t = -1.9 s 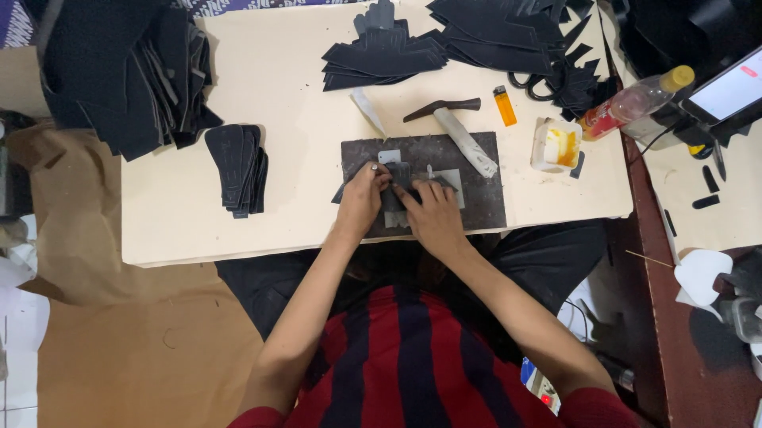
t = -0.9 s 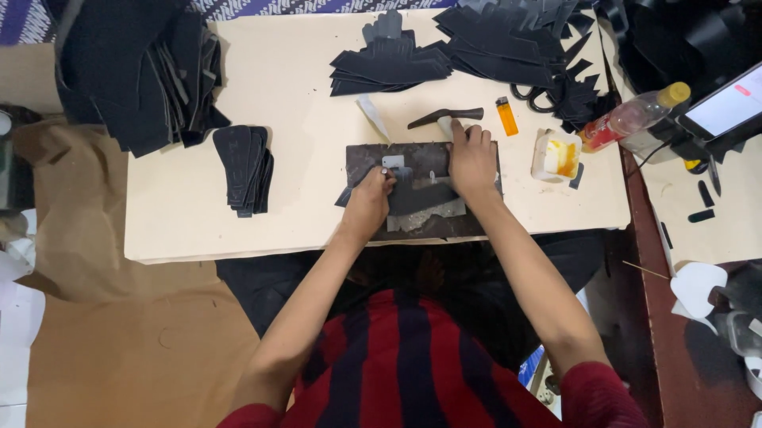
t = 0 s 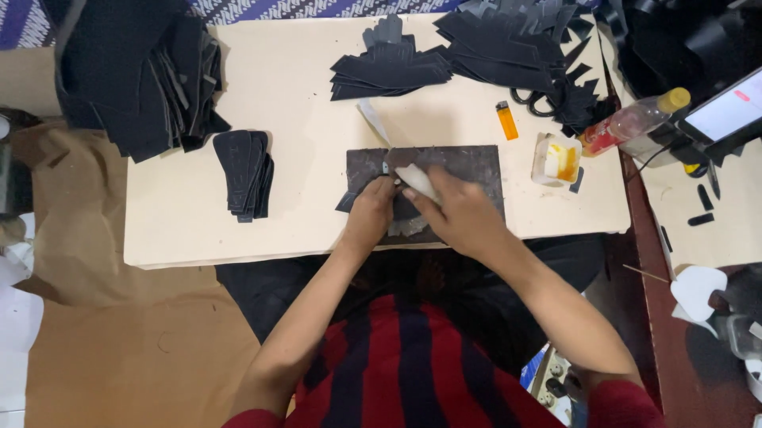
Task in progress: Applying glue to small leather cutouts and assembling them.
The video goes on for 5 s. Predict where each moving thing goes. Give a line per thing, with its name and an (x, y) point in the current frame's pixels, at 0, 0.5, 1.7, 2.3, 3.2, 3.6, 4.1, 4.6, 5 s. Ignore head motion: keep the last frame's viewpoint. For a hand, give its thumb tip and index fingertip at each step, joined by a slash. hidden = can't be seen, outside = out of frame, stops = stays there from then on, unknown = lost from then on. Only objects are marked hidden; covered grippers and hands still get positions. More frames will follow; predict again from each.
hammer with pale handle: (418, 182) (440, 208) (439, 217) (423, 211) (459, 143) stops
thin metal punch: (396, 183) (390, 183) (384, 185) (396, 188) (349, 184) (372, 196) (328, 152) (319, 166) (318, 165)
black leather cutout with tab: (402, 204) (404, 203) (403, 202) (401, 209) (388, 211) (397, 207) (404, 172) (396, 43) (388, 48)
left hand: (399, 188)/(397, 190) (393, 186)/(392, 192) (392, 186)/(392, 184) (395, 191)/(399, 188) (360, 188)/(354, 193) (381, 202)/(374, 202) (335, 159)/(345, 160) (331, 165)/(340, 177) (329, 165)/(339, 177)
right hand: (408, 190)/(425, 186) (432, 212)/(447, 223) (433, 220)/(441, 226) (417, 222)/(430, 226) (431, 161)/(456, 134) (392, 213)/(415, 179) (402, 188)/(405, 182) (437, 51)/(461, 38) (491, 52)/(509, 37)

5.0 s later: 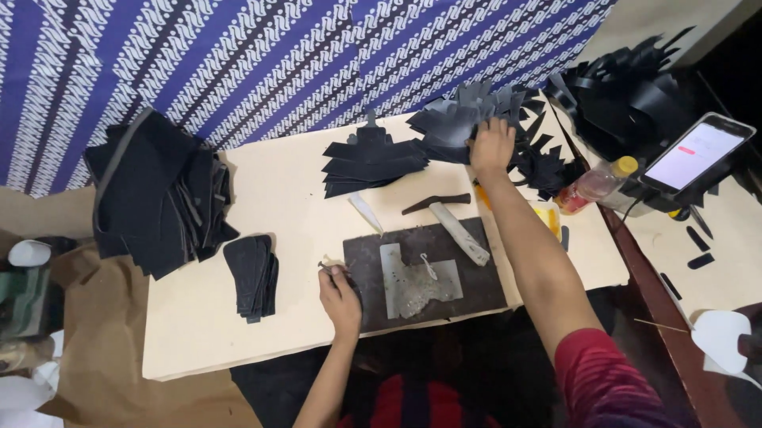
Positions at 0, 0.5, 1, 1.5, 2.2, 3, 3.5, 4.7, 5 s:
thin metal punch: (324, 266) (321, 292) hidden hidden hidden hidden hidden hidden hidden
black leather cutout with tab: (458, 125) (406, 217) (402, 306) (411, 317) (398, 327) (402, 292) stops
left hand: (334, 265)/(344, 274) (335, 281)/(331, 283) (401, 302)/(403, 295) (401, 310)/(406, 296) (408, 320)/(396, 291) (411, 340)/(406, 343) (406, 328)/(401, 301) (403, 326)/(394, 299) (407, 329)/(398, 292)
right hand: (469, 141)/(482, 128) (422, 230)/(427, 231) (422, 315)/(432, 307) (430, 293)/(439, 281) (418, 324)/(413, 303) (397, 275)/(398, 263) (392, 271)/(393, 263) (397, 274)/(395, 275) (397, 274)/(396, 277)

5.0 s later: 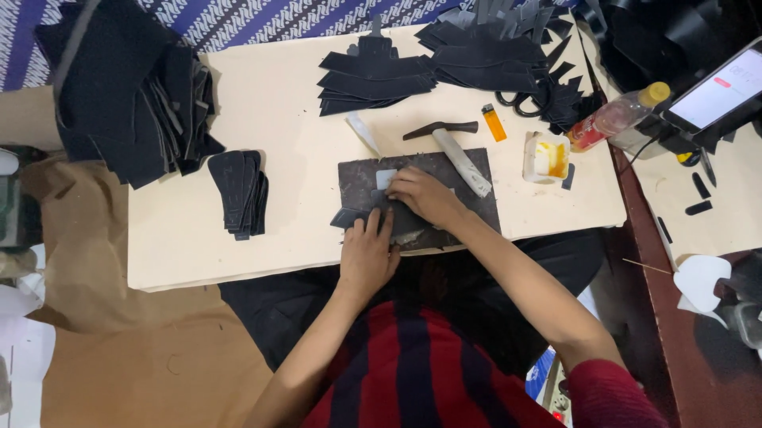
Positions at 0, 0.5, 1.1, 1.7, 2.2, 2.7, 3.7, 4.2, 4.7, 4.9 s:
hammer with pale handle: (456, 153) (456, 153) (456, 153) (456, 153) (456, 153) (456, 153) (453, 146) (444, 146) (454, 192) (422, 208)
thin metal punch: hidden hidden (354, 190) (350, 202) (368, 196) (369, 197) (382, 198) (388, 196) stops
left hand: (396, 249)/(390, 212) (394, 247)/(388, 211) (365, 192)/(369, 191) (365, 202)/(369, 197) (385, 198)/(386, 195) (379, 202)/(386, 198) (388, 199)/(393, 201) stops
right hand: (391, 192)/(390, 195) (392, 200)/(391, 196) (393, 201)/(392, 196) (395, 208)/(390, 189) (396, 209)/(390, 188) (396, 210)/(391, 190) (440, 157)/(452, 134) (445, 157)/(449, 158) (452, 218)/(473, 232) (428, 223)/(427, 216)

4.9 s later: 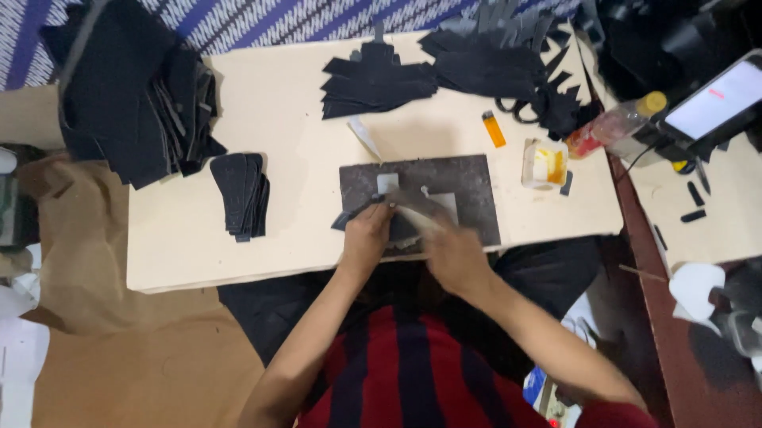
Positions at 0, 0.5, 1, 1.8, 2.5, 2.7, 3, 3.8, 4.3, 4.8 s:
hammer with pale handle: (420, 216) (430, 227) (432, 227) (434, 235) (446, 207) (443, 215) (459, 180) (456, 170) (456, 170) (449, 164)
thin metal punch: (391, 206) (341, 198) (361, 208) (388, 216) (370, 201) (336, 193) (358, 201) (361, 216) (320, 192) (321, 190)
black leather cutout with tab: (398, 222) (389, 227) (392, 226) (396, 230) (401, 225) (393, 223) (393, 219) (392, 211) (387, 74) (377, 72)
left hand: (393, 208)/(395, 212) (348, 187)/(350, 195) (373, 210)/(378, 206) (390, 214)/(390, 220) (383, 200)/(379, 213) (342, 192)/(346, 192) (378, 212)/(376, 219) (359, 198)/(368, 200) (322, 190)/(336, 204) (323, 186)/(337, 202)
right hand: (426, 231)/(426, 224) (434, 234)/(440, 252) (439, 234)/(438, 246) (433, 249)/(414, 226) (448, 218)/(455, 235) (443, 222)/(448, 229) (456, 188)/(463, 204) (404, 214)/(395, 226) (385, 90)/(398, 99) (443, 178)/(453, 155)

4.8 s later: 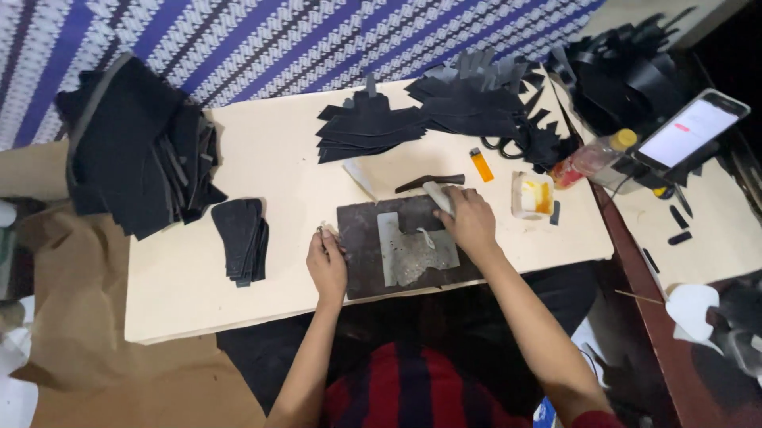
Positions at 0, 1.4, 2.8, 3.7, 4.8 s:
black leather cutout with tab: hidden (460, 93) (402, 285) (410, 297) (390, 243)
left hand: (324, 227)/(338, 242) (317, 227)/(331, 241) (398, 270)/(395, 266) (411, 286)/(396, 280) (398, 271)/(392, 250)
right hand: (439, 212)/(447, 190) (489, 94)/(495, 95) (417, 270)/(421, 251) (413, 277)/(412, 266) (388, 218)/(389, 215)

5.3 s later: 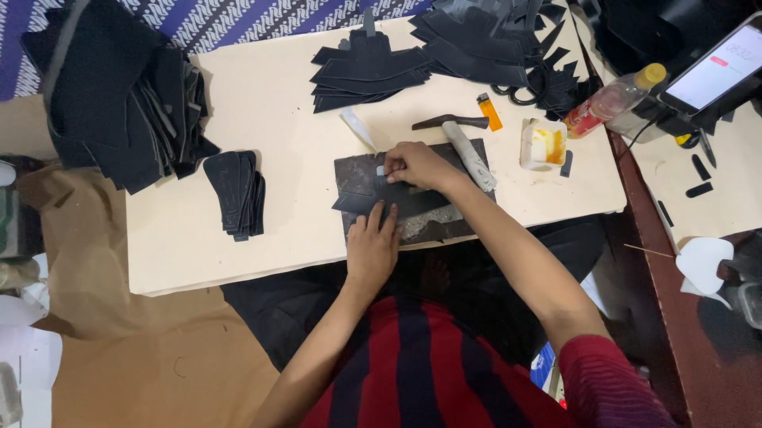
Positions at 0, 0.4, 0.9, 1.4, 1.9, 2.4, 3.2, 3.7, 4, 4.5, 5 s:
thin metal punch: hidden hidden hidden hidden hidden hidden hidden (359, 174) (367, 180) (370, 187) (376, 187)
left hand: (401, 228)/(395, 206) (401, 229)/(390, 196) (395, 223)/(389, 202) (384, 205)/(381, 186) (383, 202)/(389, 182) (389, 187)/(388, 184) (391, 185)/(379, 172) (369, 171)/(381, 173) (386, 186)/(389, 182) (382, 189)/(391, 188) (383, 189)/(391, 191)
right hand: (388, 181)/(388, 174) (389, 182)/(388, 176) (400, 191)/(393, 187) (410, 194)/(393, 187) (411, 197)/(396, 188) (412, 211)/(399, 202) (416, 211)/(399, 202) (417, 210)/(397, 199) (415, 211)/(398, 202) stops

